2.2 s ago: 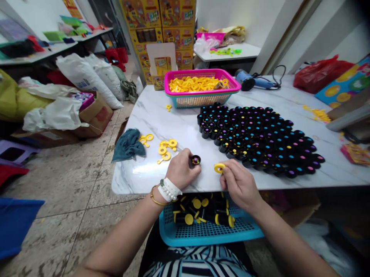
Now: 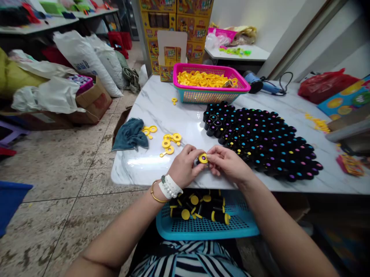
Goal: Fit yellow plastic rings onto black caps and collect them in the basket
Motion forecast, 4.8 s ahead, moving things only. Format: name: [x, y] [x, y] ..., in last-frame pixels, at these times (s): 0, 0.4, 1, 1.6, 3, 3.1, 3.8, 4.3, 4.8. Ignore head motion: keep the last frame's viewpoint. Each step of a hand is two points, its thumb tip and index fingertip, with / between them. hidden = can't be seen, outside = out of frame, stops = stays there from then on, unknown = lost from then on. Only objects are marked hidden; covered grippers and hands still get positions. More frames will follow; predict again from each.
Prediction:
black cap: [200, 159] [200, 160] [199, 161] [201, 170] hidden hidden hidden hidden hidden
yellow plastic ring: [203, 158] [204, 160] [204, 159] [205, 168] hidden hidden hidden hidden hidden
black cap: hidden hidden hidden hidden [227, 138] [228, 138] [207, 160] stops
yellow plastic ring: [169, 150] [169, 150] [169, 150] [169, 150] [216, 182] [215, 183] [214, 166] [216, 170] [216, 171]
left hand: [204, 165]/[205, 156] [204, 157]/[207, 160] [206, 166]/[206, 158] [200, 175]/[202, 163] [228, 146]/[228, 145] [227, 147]/[227, 147] [205, 166]/[209, 157] [207, 167]/[208, 159] [208, 167]/[208, 160]
right hand: [205, 156]/[209, 158] [203, 158]/[207, 157] [215, 159]/[211, 158] [202, 177]/[203, 164] [223, 192]/[210, 181] [225, 192]/[209, 182] [219, 164]/[216, 163] [220, 166]/[220, 169] [218, 168]/[218, 168]

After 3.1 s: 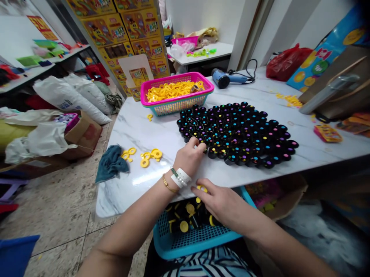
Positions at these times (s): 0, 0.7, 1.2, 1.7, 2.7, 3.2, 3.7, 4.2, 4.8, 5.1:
black cap: [201, 142] [184, 170] [185, 171] [186, 171] [182, 174] [182, 175] [182, 177] [188, 182] [205, 224] hidden
yellow plastic ring: [202, 190] [191, 174] [195, 177] [192, 179] [187, 171] [190, 172] [186, 172] [190, 179] [205, 215] hidden
left hand: [202, 152]/[203, 151] [184, 176]/[186, 167] [187, 177]/[187, 168] [187, 177]/[187, 170] [184, 173]/[186, 164] [185, 170]/[188, 172] [189, 179]/[185, 168] [193, 182]/[191, 178] [156, 176]/[154, 167] [152, 171]/[152, 171]
right hand: [208, 198]/[192, 192] [191, 173]/[190, 173] [197, 173]/[198, 176] [192, 177]/[194, 177] [185, 167]/[190, 168] [183, 167]/[188, 167] [184, 169]/[190, 171] [182, 175]/[185, 170] [201, 218]/[203, 212] [202, 211]/[202, 205]

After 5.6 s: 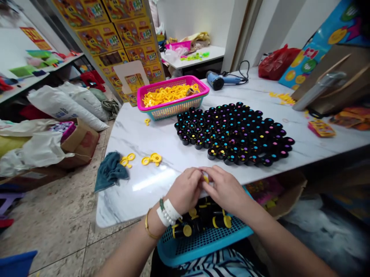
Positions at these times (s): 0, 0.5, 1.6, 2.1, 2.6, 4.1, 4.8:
black cap: hidden [207, 153] [187, 178] [189, 177] [188, 179] [189, 181] [190, 197]
yellow plastic ring: [205, 178] [207, 183] [186, 178] [187, 177] [186, 179] [187, 180] [192, 197]
left hand: [197, 186]/[204, 184] [223, 158]/[210, 152] [195, 183]/[191, 177] [194, 182]/[188, 177] [195, 183]/[189, 181] [193, 183]/[192, 175] [187, 191]/[187, 183]
right hand: [203, 181]/[200, 170] [210, 184]/[208, 181] [185, 171]/[184, 169] [183, 171]/[186, 172] [184, 171]/[187, 174] [183, 177]/[186, 176] [194, 200]/[190, 192]

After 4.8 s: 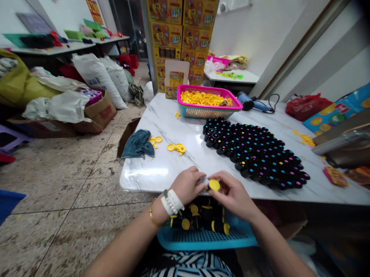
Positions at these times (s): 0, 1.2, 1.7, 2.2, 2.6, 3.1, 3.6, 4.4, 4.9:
black cap: hidden hidden hidden hidden hidden [216, 145] [210, 167] [208, 169] [207, 170]
yellow plastic ring: [180, 148] hidden hidden hidden [219, 166] [232, 186] [220, 175] [213, 165] [211, 167]
left hand: [205, 181]/[205, 175] [184, 144]/[182, 137] [185, 140]/[187, 134] [182, 138]/[185, 135] [220, 167]/[216, 167] [226, 150]/[216, 146] [209, 172]/[207, 166] [212, 163]/[208, 171] [212, 173]/[210, 168]
right hand: [212, 189]/[210, 181] [222, 180]/[217, 180] [224, 181]/[219, 182] [224, 182]/[219, 184] [230, 180]/[229, 170] [235, 186]/[233, 188] [222, 170]/[220, 171] [211, 160]/[216, 165] [217, 155]/[215, 165]

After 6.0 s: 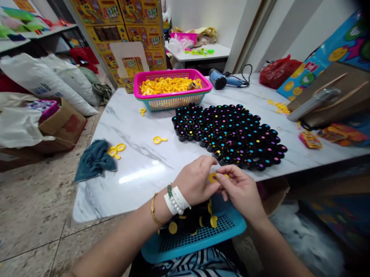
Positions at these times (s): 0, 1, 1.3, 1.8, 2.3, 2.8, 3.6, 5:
black cap: hidden hidden [198, 148] [182, 174] [182, 177] [181, 178] [180, 179] [178, 182]
yellow plastic ring: [213, 178] [215, 181] [212, 181] [204, 178] [187, 177] [183, 173] [185, 175] [183, 177]
left hand: [220, 183]/[220, 169] [198, 168]/[199, 159] [208, 156]/[197, 145] [186, 180]/[182, 163] [187, 183]/[184, 176] [188, 183]/[184, 179] [188, 183]/[184, 181] [179, 171]/[178, 191]
right hand: [217, 174]/[219, 175] [215, 179]/[217, 178] [211, 177]/[213, 178] [202, 175]/[203, 173] [189, 176]/[189, 175] [184, 173]/[181, 168] [183, 170]/[186, 174] [192, 171]/[189, 169]

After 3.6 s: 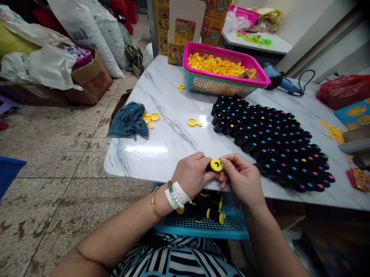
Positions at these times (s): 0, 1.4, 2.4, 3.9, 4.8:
black cap: [210, 167] [211, 169] [212, 221] hidden hidden
yellow plastic ring: [216, 165] [216, 167] [211, 216] hidden hidden
black cap: hidden hidden hidden [258, 165] [217, 164]
yellow plastic ring: [192, 122] [192, 122] [192, 122] [253, 200] [218, 162]
left hand: [218, 173]/[212, 169] [217, 158]/[207, 177] [202, 138]/[197, 132] [259, 172]/[256, 163] [222, 171]/[221, 167]
right hand: [221, 160]/[221, 164] [234, 164]/[225, 160] [209, 207]/[203, 203] [279, 212]/[274, 212] [230, 156]/[229, 164]

